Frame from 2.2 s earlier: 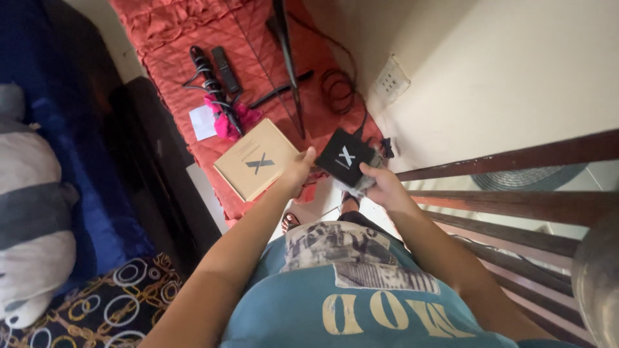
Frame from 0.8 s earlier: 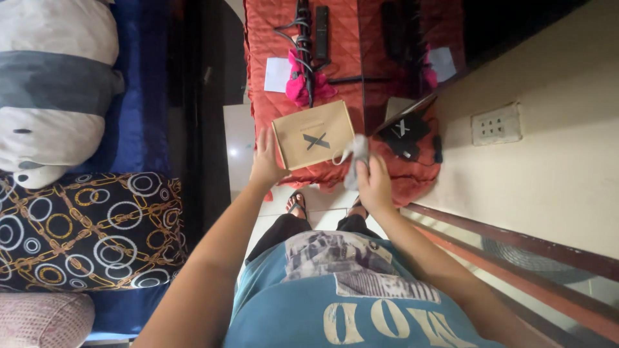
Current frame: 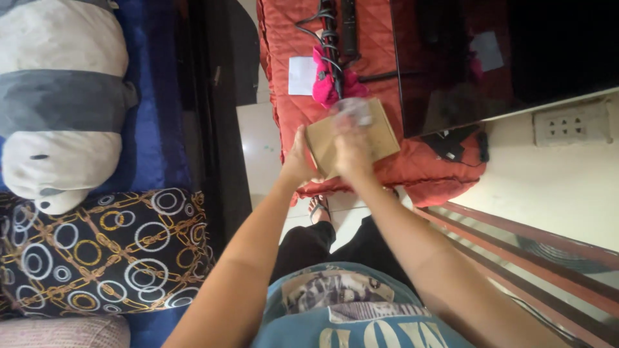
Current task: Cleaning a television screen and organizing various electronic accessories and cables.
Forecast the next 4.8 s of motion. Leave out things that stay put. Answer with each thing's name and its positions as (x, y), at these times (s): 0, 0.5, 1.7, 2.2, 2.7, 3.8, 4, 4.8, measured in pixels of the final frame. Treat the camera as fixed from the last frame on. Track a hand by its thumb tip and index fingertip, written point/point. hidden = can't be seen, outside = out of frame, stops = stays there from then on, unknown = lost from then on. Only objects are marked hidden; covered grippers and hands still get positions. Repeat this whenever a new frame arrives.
brown cardboard box with X logo: (350, 138) (343, 143) (346, 144) (349, 141) (346, 166) (319, 237) (339, 224) (284, 269)
grey cleaning cloth: (352, 114) (366, 120) (374, 128) (370, 155) (381, 140) (337, 196) (298, 273) (412, 233)
left hand: (321, 180)/(298, 124) (323, 176)/(298, 127) (330, 178)/(302, 127) (327, 177)/(302, 127) (329, 164)/(294, 148) (326, 259)/(287, 244) (325, 259)/(289, 246) (244, 298)/(241, 264)
right hand: (343, 146)/(339, 132) (372, 116)/(368, 99) (388, 135)/(377, 121) (389, 150)/(378, 143) (384, 154)/(390, 137) (347, 194)/(338, 179) (325, 263)/(315, 256) (410, 216)/(403, 200)

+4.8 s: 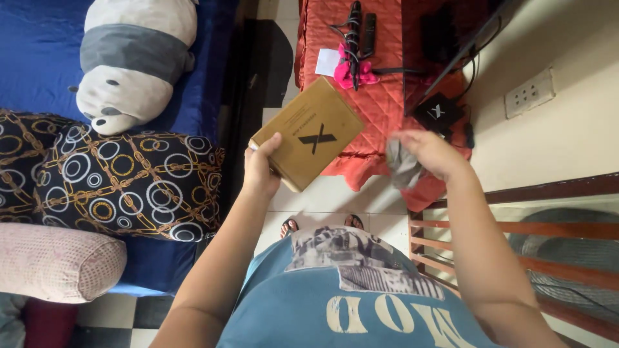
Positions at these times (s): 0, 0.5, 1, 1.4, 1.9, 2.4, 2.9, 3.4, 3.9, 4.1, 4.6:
brown cardboard box with X logo: (309, 133) (332, 111) (318, 106) (312, 107) (312, 135) (313, 134) (330, 125) (315, 93) (357, 108) (339, 135) (319, 137)
grey cleaning cloth: (402, 161) (301, 120) (295, 113) (320, 123) (349, 98) (394, 101) (381, 94) (333, 138) (395, 179) (410, 184) (374, 156)
left hand: (278, 137)/(277, 129) (291, 133)/(281, 133) (279, 126)/(272, 128) (283, 130)/(272, 133) (288, 144)/(274, 139) (254, 138)/(279, 129) (275, 124)/(301, 119) (273, 122)/(292, 110) (323, 141)/(315, 133) (287, 133)/(290, 127) (317, 139)/(288, 134)
right hand: (403, 141)/(398, 136) (304, 158)/(305, 122) (315, 145)/(314, 117) (316, 150)/(319, 122) (354, 77)/(352, 75) (411, 76)/(387, 79) (396, 93)/(378, 89) (340, 171)/(331, 155) (380, 134)/(387, 117) (375, 144)/(369, 135) (348, 145)/(362, 118)

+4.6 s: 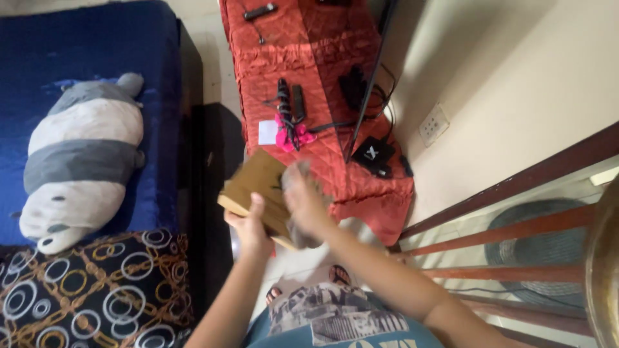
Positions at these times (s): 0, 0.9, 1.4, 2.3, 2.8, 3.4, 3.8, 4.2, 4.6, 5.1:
brown cardboard box with X logo: (261, 193) (224, 164) (234, 178) (258, 166) (257, 132) (295, 166) (331, 176) (316, 159) (280, 169) (294, 168)
black TV box with X logo: (373, 154) (373, 154) (373, 154) (373, 154) (373, 154) (373, 154) (379, 149) (392, 138) (406, 139) (401, 138)
grey cleaning cloth: (300, 198) (266, 229) (274, 203) (282, 153) (317, 175) (329, 135) stops
left hand: (257, 196)/(232, 197) (207, 171)/(186, 184) (214, 184)/(202, 186) (246, 165)/(233, 163) (227, 128)/(229, 129) (266, 158)/(278, 164) (305, 167)/(306, 175) (291, 151)/(295, 159) (263, 150)/(270, 161) (278, 155)/(278, 157)
right hand: (288, 194)/(294, 167) (271, 232)/(267, 236) (281, 201)/(283, 192) (291, 179)/(303, 162) (324, 185)/(323, 186) (390, 166)/(393, 168) (385, 153)/(390, 153) (405, 143)/(402, 142) (418, 146)/(402, 146) (416, 148)/(409, 149)

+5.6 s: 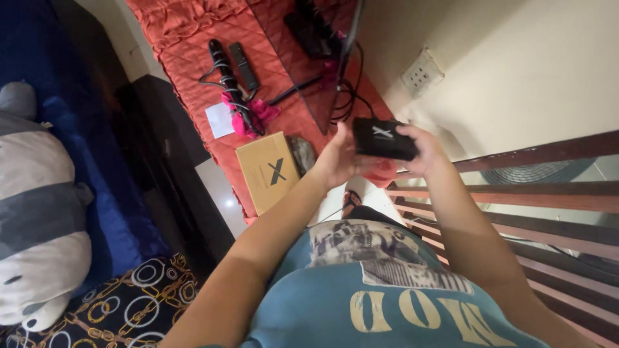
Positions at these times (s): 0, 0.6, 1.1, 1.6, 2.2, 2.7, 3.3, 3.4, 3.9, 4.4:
black TV box with X logo: (384, 139) (391, 130) (401, 123) (425, 122) (417, 128) (408, 137) (386, 147) (412, 141) (411, 137) (393, 137)
grey cleaning cloth: (302, 155) (323, 138) (387, 175) (553, 168) (515, 161) (552, 177) (452, 160) (450, 157) (474, 163) (541, 170)
left hand: (342, 125)/(364, 140) (375, 108)/(388, 116) (378, 98)/(395, 110) (410, 122)/(429, 120) (416, 125)/(423, 125) (395, 126)/(408, 128) (377, 114)/(409, 129) (361, 107)/(405, 124) (349, 103)/(388, 119) (385, 122)/(393, 123)
right hand: (400, 128)/(387, 128) (326, 159)/(327, 139) (368, 173)/(361, 165) (421, 162)/(433, 140) (464, 144)/(480, 122) (516, 151)/(522, 132) (397, 135)/(411, 111) (383, 154)/(384, 123) (385, 168)/(383, 138) (449, 146)/(436, 127)

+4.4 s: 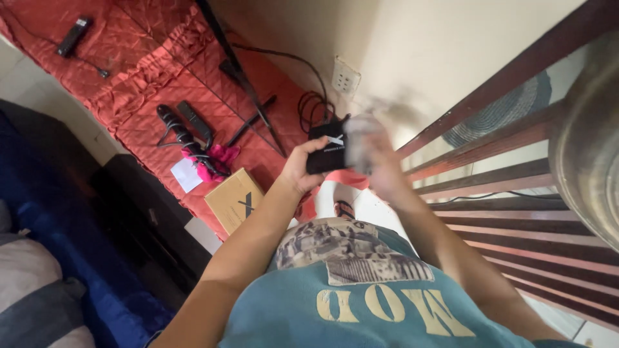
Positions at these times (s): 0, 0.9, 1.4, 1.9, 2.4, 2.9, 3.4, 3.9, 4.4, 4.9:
black TV box with X logo: (330, 147) (341, 150) (319, 149) (316, 156) (316, 168) (314, 143) (311, 136) (318, 145) (328, 141) (328, 144)
grey cleaning cloth: (361, 141) (366, 146) (360, 157) (332, 114) (299, 137) (356, 160) (318, 166) (341, 183) (346, 168) (347, 167)
left hand: (321, 136)/(330, 135) (325, 131)/(331, 128) (313, 150)/(312, 130) (311, 168)/(313, 133) (323, 162)/(319, 145) (294, 146)/(308, 128) (296, 139)/(306, 129) (312, 157)/(307, 117) (333, 168)/(320, 119) (334, 167)/(319, 119)
right hand: (371, 142)/(356, 128) (356, 139)/(341, 141) (364, 135)/(354, 146) (340, 117)/(334, 103) (308, 144)/(300, 138) (375, 131)/(355, 134) (345, 125)/(307, 124) (335, 152)/(320, 158) (339, 152)/(328, 150) (338, 156)/(329, 152)

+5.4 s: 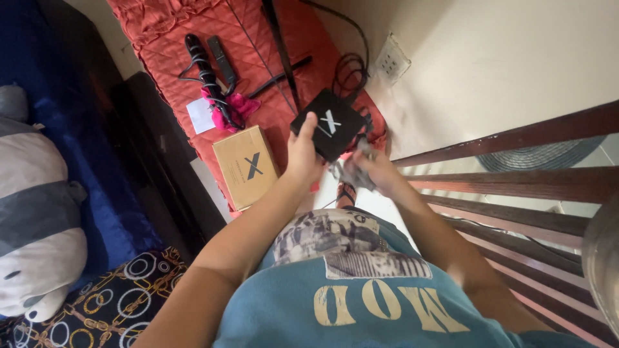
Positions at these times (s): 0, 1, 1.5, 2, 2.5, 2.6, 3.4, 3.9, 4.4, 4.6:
black TV box with X logo: (329, 125) (320, 138) (314, 147) (312, 141) (305, 138) (303, 138) (283, 116) (290, 119) (341, 112) (344, 115)
grey cleaning cloth: (354, 169) (378, 168) (385, 181) (381, 181) (379, 179) (380, 176) (366, 151) (368, 155) (396, 163) (395, 155)
black power adapter: hidden (376, 156) (377, 172) (372, 172) (370, 170) (371, 166) (359, 144) (359, 146) (385, 159) (386, 152)
left hand: (313, 115)/(313, 114) (302, 132)/(318, 131) (309, 138)/(311, 143) (308, 139)/(285, 150) (326, 152)/(285, 138) (319, 154)/(282, 136) (293, 134)/(269, 111) (296, 137)/(277, 113) (334, 142)/(319, 126) (344, 134)/(314, 127)
right hand: (358, 158)/(354, 160) (369, 162)/(377, 157) (377, 180)/(390, 169) (371, 180)/(378, 171) (369, 179)/(378, 169) (369, 174)/(380, 165) (358, 148)/(370, 140) (360, 150)/(366, 148) (385, 164)/(398, 156) (386, 156)/(396, 150)

